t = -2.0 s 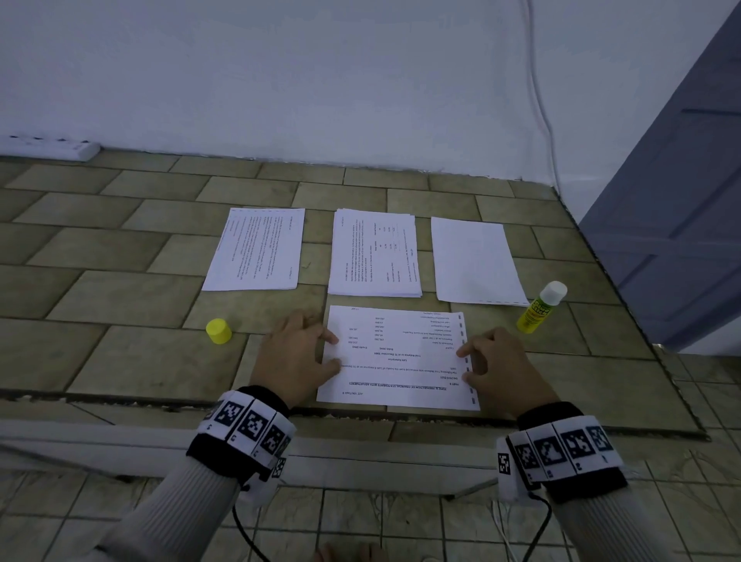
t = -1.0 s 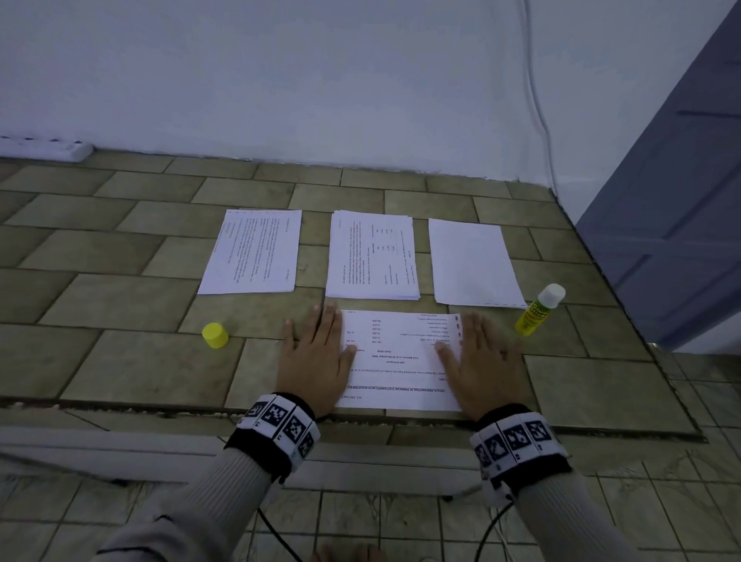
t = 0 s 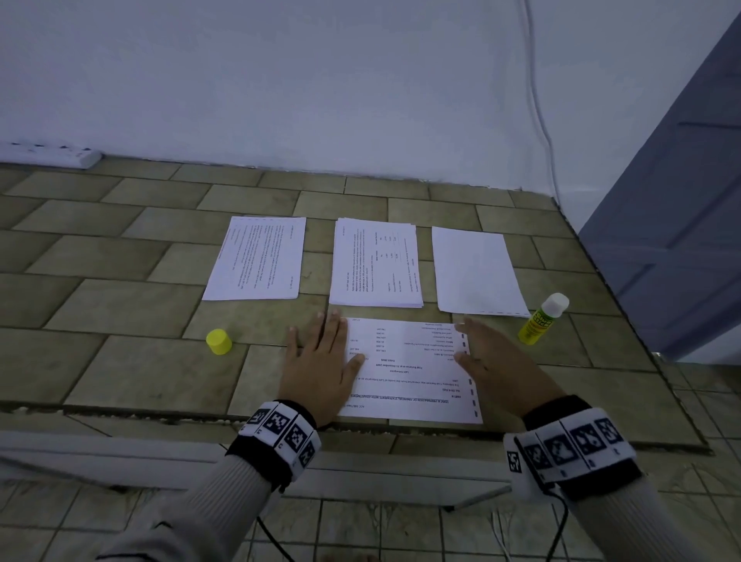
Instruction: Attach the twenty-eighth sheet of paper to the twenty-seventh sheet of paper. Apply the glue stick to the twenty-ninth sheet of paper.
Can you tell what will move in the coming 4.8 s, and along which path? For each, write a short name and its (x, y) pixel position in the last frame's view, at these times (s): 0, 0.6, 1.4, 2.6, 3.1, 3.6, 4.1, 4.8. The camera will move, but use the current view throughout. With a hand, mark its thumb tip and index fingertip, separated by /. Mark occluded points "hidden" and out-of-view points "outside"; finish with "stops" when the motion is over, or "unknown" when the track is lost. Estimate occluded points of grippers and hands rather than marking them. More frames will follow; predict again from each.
printed sheet with bold heading and table: (401, 370) (404, 373) (406, 249) (375, 261) stops
printed sheet with paragraphs: (258, 257) (258, 257) (258, 257) (258, 257) (258, 257) (263, 252) (404, 242) (408, 371)
yellow glue stick: (543, 319) (543, 319) (543, 319) (543, 319) (543, 319) (537, 316) (534, 317) (489, 306)
left hand: (362, 351)/(343, 317) (380, 373)/(344, 318) (374, 364)/(338, 317) (367, 346)/(340, 317) (292, 275)/(258, 261) (278, 263)/(258, 268) (372, 293)/(375, 268) (375, 367)/(361, 325)
right hand: (453, 349)/(453, 322) (438, 340)/(443, 328) (460, 259)/(456, 247) (417, 264)/(421, 253) (523, 278)/(574, 273) (515, 311)/(538, 308) (516, 325)/(530, 310) (479, 317)/(487, 298)

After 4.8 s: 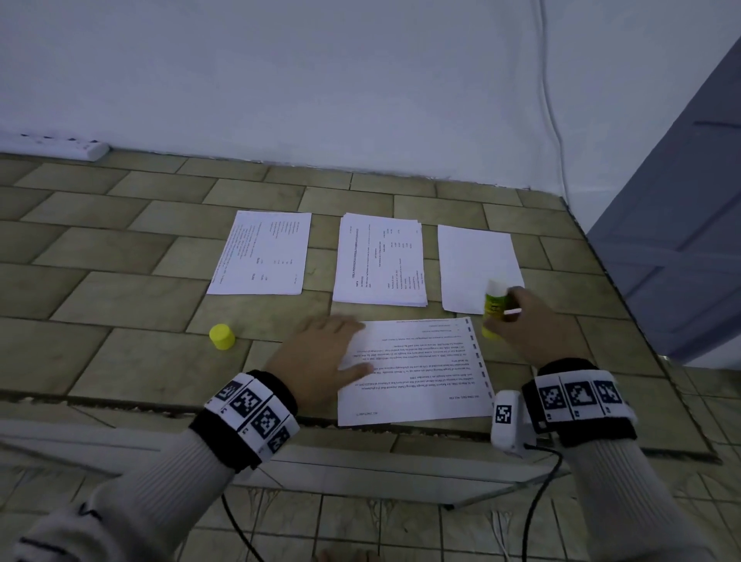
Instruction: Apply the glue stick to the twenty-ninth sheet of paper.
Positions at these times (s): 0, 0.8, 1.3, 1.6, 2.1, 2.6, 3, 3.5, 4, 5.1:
yellow glue stick: (494, 307) (365, 303) (362, 305) (438, 313) (440, 314) (348, 337) (426, 342) (456, 351) (345, 389) (464, 376)
left hand: (378, 366)/(364, 323) (376, 386)/(341, 330) (374, 385)/(337, 324) (372, 387)/(336, 324) (373, 387)/(339, 329) (373, 394)/(340, 323) (373, 396)/(338, 326) (362, 376)/(340, 327) (346, 379)/(337, 332) (374, 399)/(338, 324)
right hand: (484, 317)/(493, 299) (359, 311)/(366, 298) (355, 313)/(363, 301) (431, 319)/(441, 311) (430, 316)/(437, 317) (337, 350)/(345, 331) (414, 353)/(422, 345) (443, 356)/(449, 356) (336, 404)/(338, 383) (448, 388)/(452, 377)

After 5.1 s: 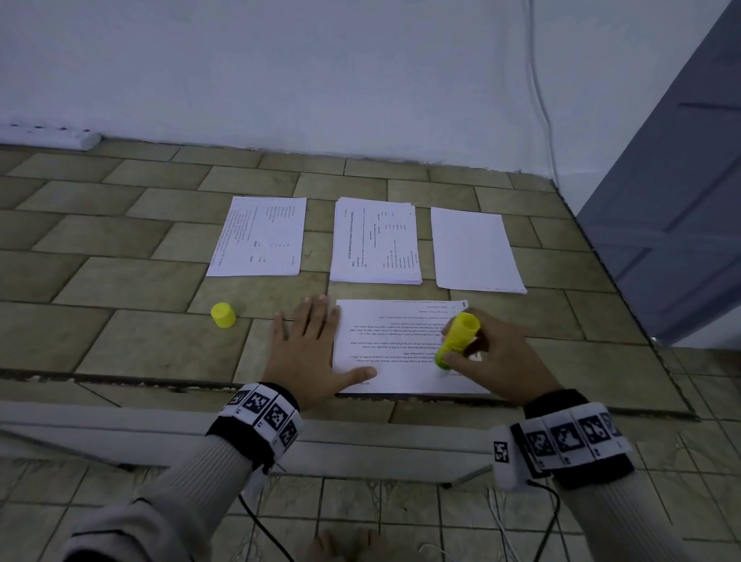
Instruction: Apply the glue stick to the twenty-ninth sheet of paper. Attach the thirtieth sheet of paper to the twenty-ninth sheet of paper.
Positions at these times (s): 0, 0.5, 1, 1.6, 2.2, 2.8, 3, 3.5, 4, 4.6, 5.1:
yellow glue stick: (457, 340) (342, 342) (351, 279) (409, 338) (406, 276) (479, 337) (477, 333) (462, 272) (480, 305) (542, 287) (542, 280)
left hand: (373, 368)/(336, 301) (366, 372)/(339, 310) (373, 380)/(336, 304) (372, 373)/(339, 306) (372, 375)/(337, 303) (371, 376)/(334, 304) (371, 376)/(334, 305) (372, 375)/(334, 304) (368, 373)/(332, 304) (364, 357)/(332, 306) (364, 354)/(332, 303)
right hand: (442, 355)/(446, 344) (336, 365)/(337, 345) (347, 303)/(354, 290) (400, 369)/(397, 352) (400, 297)/(407, 287) (469, 361)/(464, 350) (465, 354)/(460, 345) (451, 290)/(450, 279) (480, 320)/(487, 309) (524, 303)/(544, 295) (453, 277)/(466, 266)

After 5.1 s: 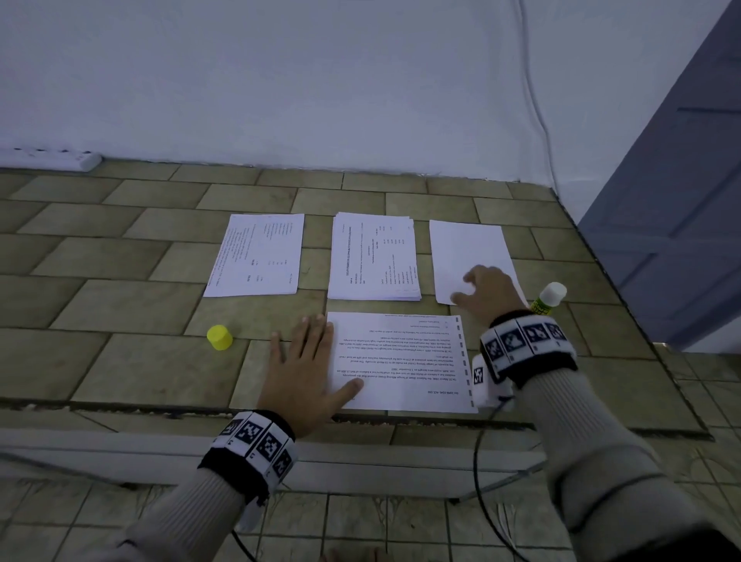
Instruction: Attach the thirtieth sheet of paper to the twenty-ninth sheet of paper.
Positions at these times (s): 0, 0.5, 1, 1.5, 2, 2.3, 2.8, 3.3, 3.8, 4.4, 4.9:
blank white sheet: (475, 262) (472, 260) (450, 237) (380, 317) (393, 333) (392, 354) (395, 358) stops
left hand: (362, 377)/(329, 322) (359, 376)/(330, 321) (343, 328)/(334, 320) (329, 313)/(332, 293) (333, 339)/(345, 319) (339, 352)/(346, 340) (340, 358)/(342, 340) (341, 362)/(342, 344) (341, 362)/(341, 344) (351, 346)/(338, 314) (355, 346)/(341, 316)
right hand: (452, 292)/(466, 281) (454, 289)/(471, 288) (448, 252)/(454, 251) (430, 347)/(418, 317) (456, 343)/(451, 319) (456, 366)/(453, 342) (460, 376)/(456, 353) (461, 377)/(458, 353) (460, 378)/(458, 354) (460, 373)/(456, 347) (337, 362)/(351, 323)

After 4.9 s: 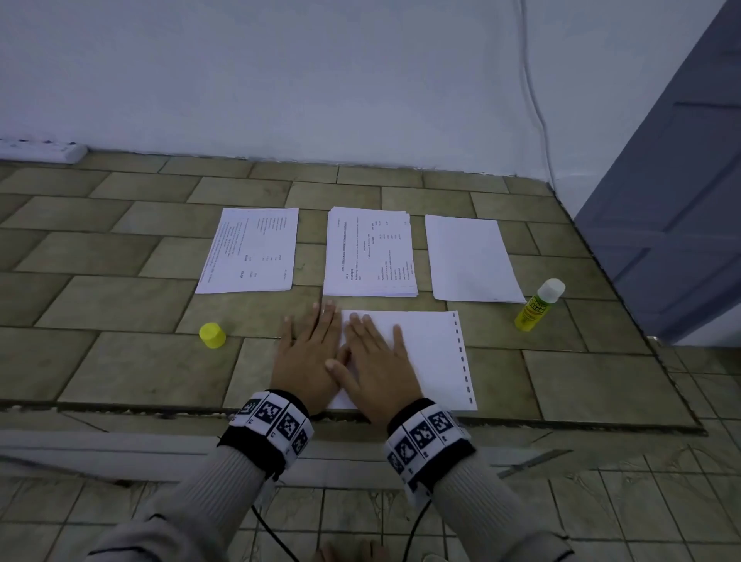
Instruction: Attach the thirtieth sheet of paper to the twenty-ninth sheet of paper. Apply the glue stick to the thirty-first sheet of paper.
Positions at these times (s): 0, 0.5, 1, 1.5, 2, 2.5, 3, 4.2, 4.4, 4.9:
blank white sheet: (399, 359) (399, 359) (399, 359) (399, 359) (398, 365) (413, 325) (373, 250) stops
left hand: (351, 343)/(337, 313) (348, 343)/(337, 312) (352, 346)/(337, 309) (359, 350)/(339, 308) (369, 358)/(342, 308) (366, 348)/(336, 302) (365, 352)/(336, 307) (348, 317)/(337, 296) (307, 265)/(284, 250) (284, 282)/(257, 273)
right hand: (333, 361)/(347, 320) (432, 334)/(462, 311) (392, 351)/(400, 312) (439, 340)/(435, 319) (438, 326)/(437, 314) (467, 274)/(458, 285) (418, 269)/(418, 258) (468, 236)/(474, 224) (529, 250)/(566, 229) (527, 294)/(544, 289)

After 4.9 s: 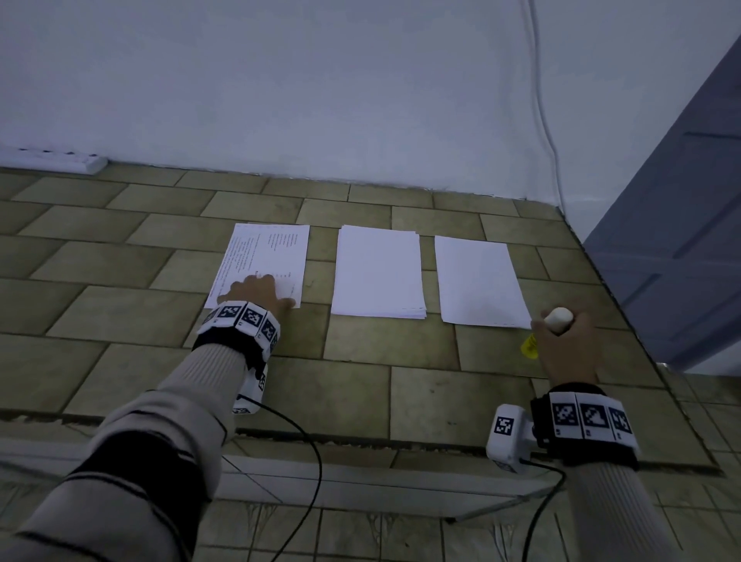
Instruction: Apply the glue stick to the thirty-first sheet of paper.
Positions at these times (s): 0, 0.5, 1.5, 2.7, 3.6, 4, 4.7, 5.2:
printed sheet with text and table: (261, 263) (292, 240) (399, 389) (393, 410) stops
yellow glue stick: (546, 331) (544, 331) (455, 330) (341, 318) (437, 335) (342, 361) (481, 370) (340, 397)
left hand: (292, 299)/(266, 288) (299, 248)/(287, 240) (369, 394)/(340, 346) (355, 403)/(343, 347) (365, 420)/(339, 344) (368, 418)/(345, 342) (366, 424)/(339, 344) (364, 425)/(346, 355)
right hand: (537, 321)/(554, 316) (532, 331)/(548, 321) (453, 321)/(454, 314) (341, 325)/(347, 307) (426, 336)/(436, 324) (339, 368)/(343, 352) (468, 358)/(478, 358) (331, 407)/(333, 380)

